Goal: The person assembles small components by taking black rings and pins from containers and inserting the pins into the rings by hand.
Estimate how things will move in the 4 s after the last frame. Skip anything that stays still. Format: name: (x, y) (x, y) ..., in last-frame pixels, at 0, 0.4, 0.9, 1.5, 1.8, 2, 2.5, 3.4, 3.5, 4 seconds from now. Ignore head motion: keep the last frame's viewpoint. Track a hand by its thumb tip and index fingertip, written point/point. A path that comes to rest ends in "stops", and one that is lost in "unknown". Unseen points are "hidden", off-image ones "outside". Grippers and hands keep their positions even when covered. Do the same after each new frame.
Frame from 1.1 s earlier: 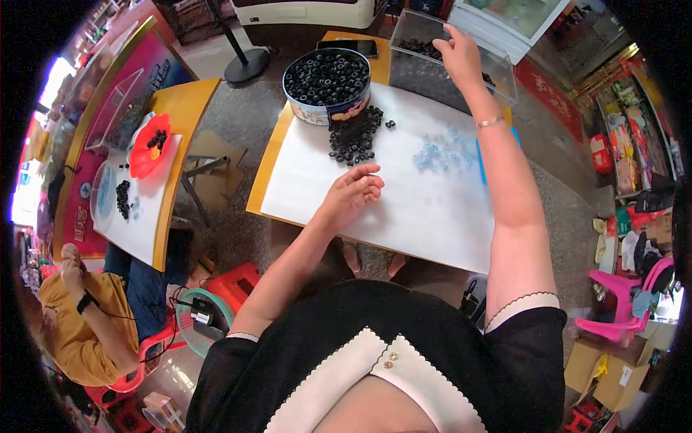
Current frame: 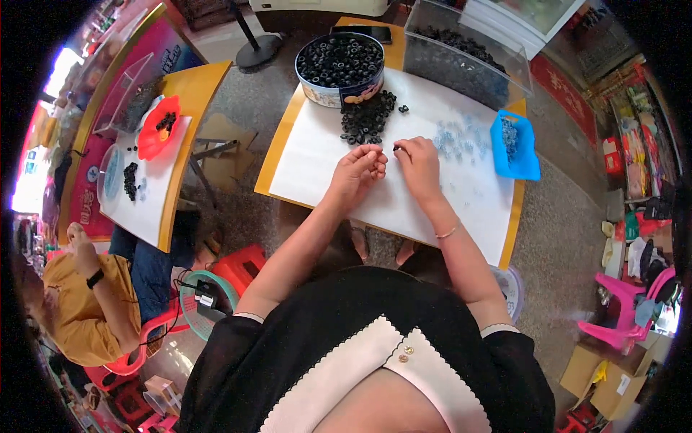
translucent light blue pin: hidden hidden hidden hidden hidden hidden (398, 165) (384, 157) (387, 157) (387, 152)
right hand: (398, 153)/(397, 146) (386, 131)/(381, 124) (391, 160)/(389, 148) (442, 170)/(444, 160) (483, 209)/(484, 205) (470, 208)/(472, 204) (408, 170)/(408, 166) (399, 147)/(400, 142) (396, 146)/(397, 140) (394, 158)/(391, 147)

